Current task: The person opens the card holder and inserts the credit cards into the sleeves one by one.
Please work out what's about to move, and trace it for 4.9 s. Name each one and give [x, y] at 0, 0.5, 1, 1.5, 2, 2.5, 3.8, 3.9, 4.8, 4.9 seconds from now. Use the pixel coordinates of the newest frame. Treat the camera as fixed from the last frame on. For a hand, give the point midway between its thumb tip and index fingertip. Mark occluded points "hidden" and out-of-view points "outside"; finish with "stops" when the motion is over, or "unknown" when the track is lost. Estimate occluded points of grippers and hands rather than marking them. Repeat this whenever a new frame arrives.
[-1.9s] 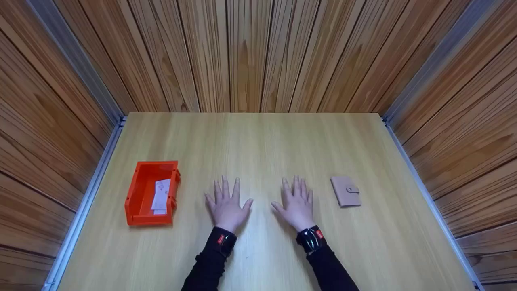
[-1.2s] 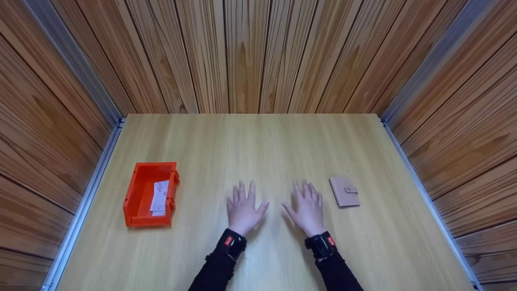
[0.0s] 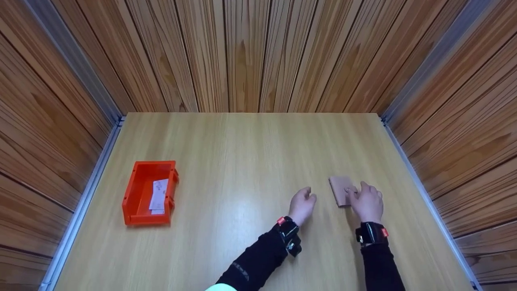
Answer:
pink card holder: [343, 192] [343, 192] [343, 191] [343, 191] [343, 192] [340, 193] [315, 190] [312, 189] [282, 188] [279, 187]
left hand: [316, 192] [322, 194] [324, 196] [323, 195] [324, 194] [323, 193] [308, 188] [304, 187] [275, 187] [272, 187]
right hand: [360, 187] [361, 189] [356, 192] [356, 194] [354, 195] [350, 196] [327, 191] [323, 191] [293, 189] [290, 189]

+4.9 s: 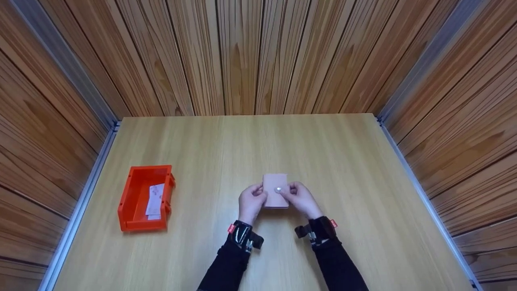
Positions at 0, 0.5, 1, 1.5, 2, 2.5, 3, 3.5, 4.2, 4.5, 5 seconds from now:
pink card holder: [275, 190] [266, 192] stops
left hand: [269, 189] [260, 191] [258, 193] [259, 194] stops
right hand: [287, 191] [279, 193] stops

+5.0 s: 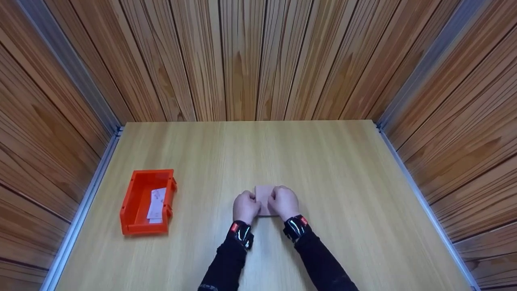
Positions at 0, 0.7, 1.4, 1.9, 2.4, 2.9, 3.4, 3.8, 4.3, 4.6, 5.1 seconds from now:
left hand: [260, 202] [260, 202] [260, 202] [260, 203] [260, 203] [261, 203] [268, 197] [279, 204] stops
right hand: [277, 200] [282, 195] [294, 198] stops

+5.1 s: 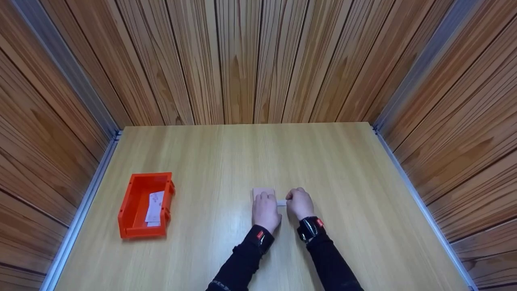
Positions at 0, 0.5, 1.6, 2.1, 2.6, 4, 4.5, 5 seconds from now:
left hand: [279, 209] [279, 209] [275, 208] [267, 203] [255, 204] [235, 209] stops

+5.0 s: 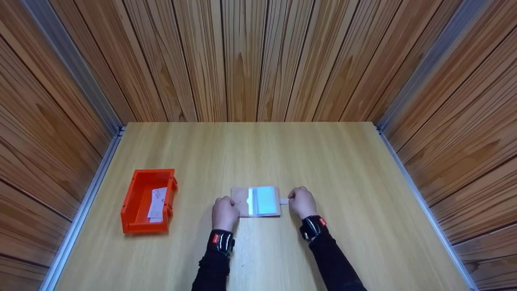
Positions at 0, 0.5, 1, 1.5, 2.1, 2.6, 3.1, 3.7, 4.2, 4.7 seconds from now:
left hand: [238, 208] [238, 208] [238, 209] [239, 209] [238, 208] [238, 208] [238, 207] [240, 201] [225, 193] [188, 186]
right hand: [295, 201] [295, 201] [292, 199] [280, 197] [276, 201] stops

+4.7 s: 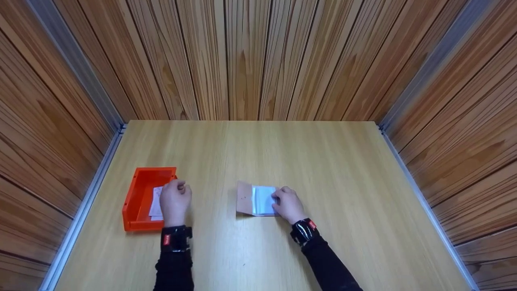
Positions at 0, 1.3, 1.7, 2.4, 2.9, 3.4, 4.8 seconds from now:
left hand: [190, 185] [163, 201] [163, 204] [165, 205] [165, 205] [164, 206] [157, 203]

